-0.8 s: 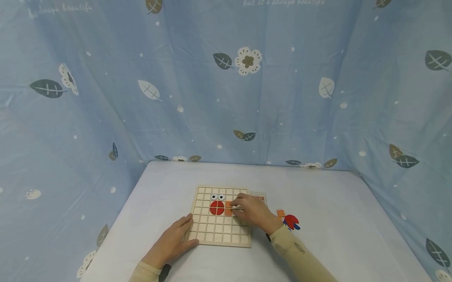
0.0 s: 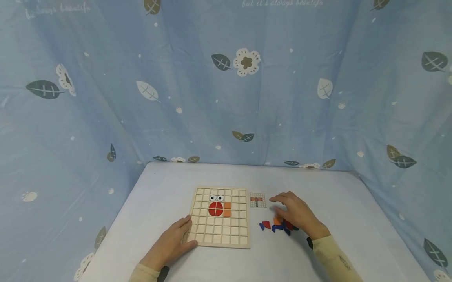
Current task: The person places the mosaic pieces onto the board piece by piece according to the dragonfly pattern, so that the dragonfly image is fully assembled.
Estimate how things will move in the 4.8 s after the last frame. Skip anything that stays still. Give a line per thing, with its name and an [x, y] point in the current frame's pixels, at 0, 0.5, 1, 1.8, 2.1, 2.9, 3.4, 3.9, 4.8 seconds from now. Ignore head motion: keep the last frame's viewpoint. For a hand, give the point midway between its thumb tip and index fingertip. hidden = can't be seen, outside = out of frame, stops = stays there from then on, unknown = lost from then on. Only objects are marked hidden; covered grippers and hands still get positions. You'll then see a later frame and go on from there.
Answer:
orange square tile: [279, 214] [279, 214] [279, 214] [276, 210] [264, 205] [225, 203] [208, 200] [205, 200] [205, 205]
right hand: [271, 208] [278, 216] [277, 218] [275, 214] [263, 208] [222, 204] [204, 203] [200, 206] [201, 209]

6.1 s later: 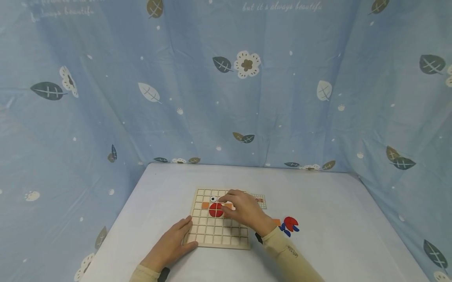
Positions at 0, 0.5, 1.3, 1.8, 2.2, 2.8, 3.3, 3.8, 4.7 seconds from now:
orange square tile: [277, 222] [277, 222] [276, 222] [277, 222] [276, 218] [276, 217] [276, 217] [262, 211] [227, 208]
right hand: [218, 207] [249, 211] [273, 225] [276, 226] [275, 223] [275, 221] [274, 221] [261, 215] [224, 211]

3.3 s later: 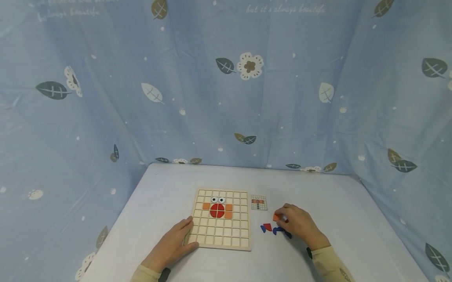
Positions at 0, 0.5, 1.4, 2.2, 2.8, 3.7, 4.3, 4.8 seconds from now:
orange square tile: [277, 218] [263, 212] [228, 208] [206, 208] [205, 212] stops
right hand: [275, 222] [262, 216] [225, 211] [203, 210] [201, 215] [202, 216] [205, 213] [217, 215]

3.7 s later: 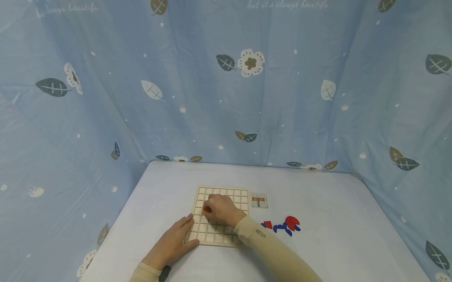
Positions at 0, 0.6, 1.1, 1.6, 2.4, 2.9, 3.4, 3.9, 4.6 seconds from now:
red quarter-circle tile: [295, 221] [295, 221] [295, 221] [295, 221] [295, 221] [295, 220] [295, 219] [286, 213] [260, 211]
right hand: [203, 214] [206, 211] [218, 214] [254, 216] [298, 224] [295, 226] [295, 225] [284, 217] [258, 215]

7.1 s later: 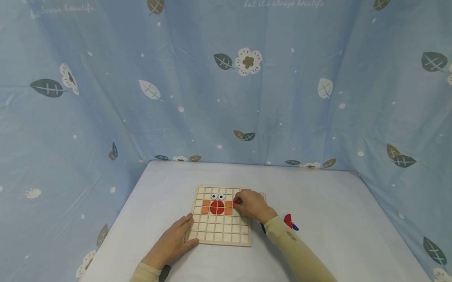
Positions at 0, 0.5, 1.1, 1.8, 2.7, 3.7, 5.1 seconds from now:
right hand: [233, 207] [233, 207] [233, 209] [253, 206] [288, 227] [287, 233] [287, 237]

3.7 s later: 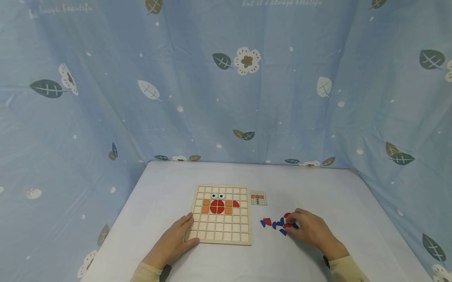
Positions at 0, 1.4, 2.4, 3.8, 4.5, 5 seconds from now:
red quarter-circle tile: [288, 226] [289, 229] [257, 216] [236, 209] stops
right hand: [287, 231] [287, 235] [255, 219] [232, 212] stops

